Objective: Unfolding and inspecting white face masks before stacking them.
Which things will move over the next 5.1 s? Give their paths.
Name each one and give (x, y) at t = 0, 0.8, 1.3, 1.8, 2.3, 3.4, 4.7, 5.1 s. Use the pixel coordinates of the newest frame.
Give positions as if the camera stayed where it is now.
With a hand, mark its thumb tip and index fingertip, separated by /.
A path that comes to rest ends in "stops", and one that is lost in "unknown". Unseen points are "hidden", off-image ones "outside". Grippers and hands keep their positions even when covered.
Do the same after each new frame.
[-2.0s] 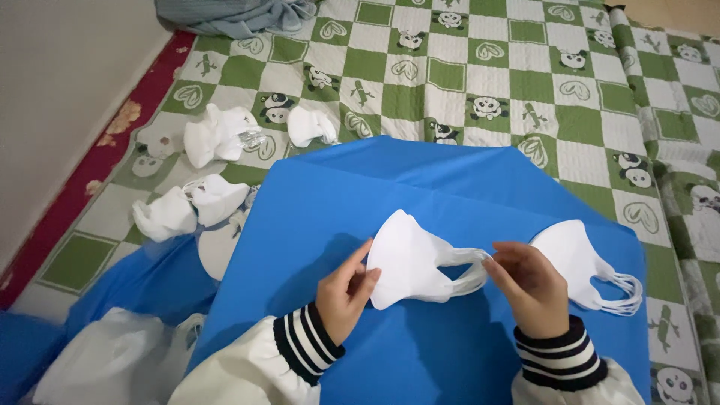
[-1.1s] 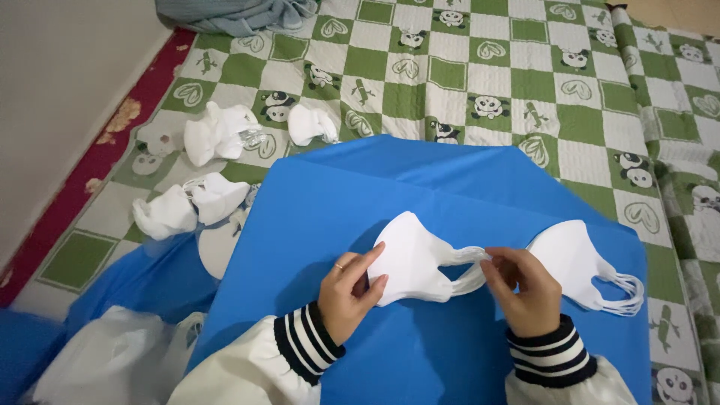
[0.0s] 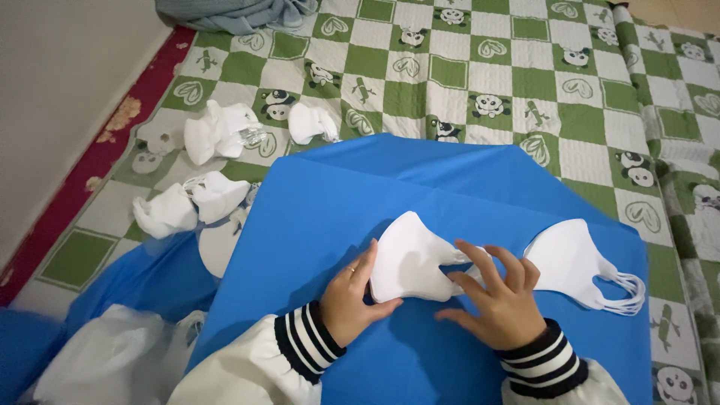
white face mask: (568, 260) (568, 260) (568, 260) (558, 258) (559, 259) (556, 276) (408, 264) (413, 263)
left hand: (400, 302)/(373, 241) (401, 302)/(373, 241) (401, 303)/(372, 240) (400, 300)/(373, 241) (400, 301)/(371, 241) (381, 280)/(371, 243) (371, 263)/(370, 237) (382, 271)/(385, 253)
right hand: (434, 316)/(452, 278) (443, 296)/(454, 287) (574, 241)/(596, 226) (580, 248)/(609, 240) (585, 249)/(602, 239) (601, 264)/(622, 257) (486, 269)/(488, 250) (491, 263)/(482, 256)

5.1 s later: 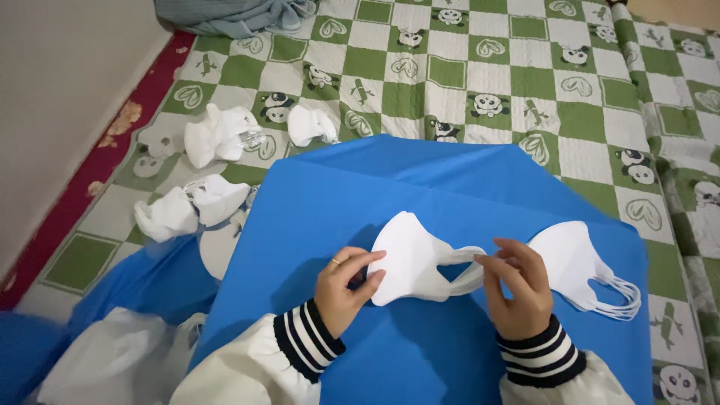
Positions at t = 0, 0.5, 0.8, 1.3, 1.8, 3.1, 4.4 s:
left hand: (381, 271)/(383, 253) (386, 277)/(384, 249) (391, 283)/(379, 242) (399, 300)/(380, 242) (399, 304)/(379, 243) (398, 305)/(370, 237) (398, 299)/(371, 237)
right hand: (489, 261)/(480, 255) (449, 287)/(441, 281) (449, 285)/(441, 281) (441, 292)/(436, 278) (438, 291)/(437, 279) (575, 244)/(592, 235) (595, 244)/(598, 242)

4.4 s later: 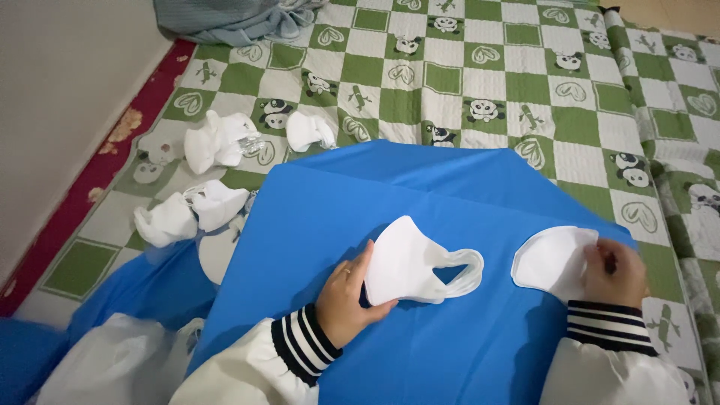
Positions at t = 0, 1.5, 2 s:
white face mask: (556, 262) (419, 337) (406, 275)
left hand: (397, 303)/(369, 242) (396, 323)/(388, 319) (375, 275)/(367, 266)
right hand: (591, 248)/(594, 246) (445, 319)/(443, 297) (485, 280)/(484, 249)

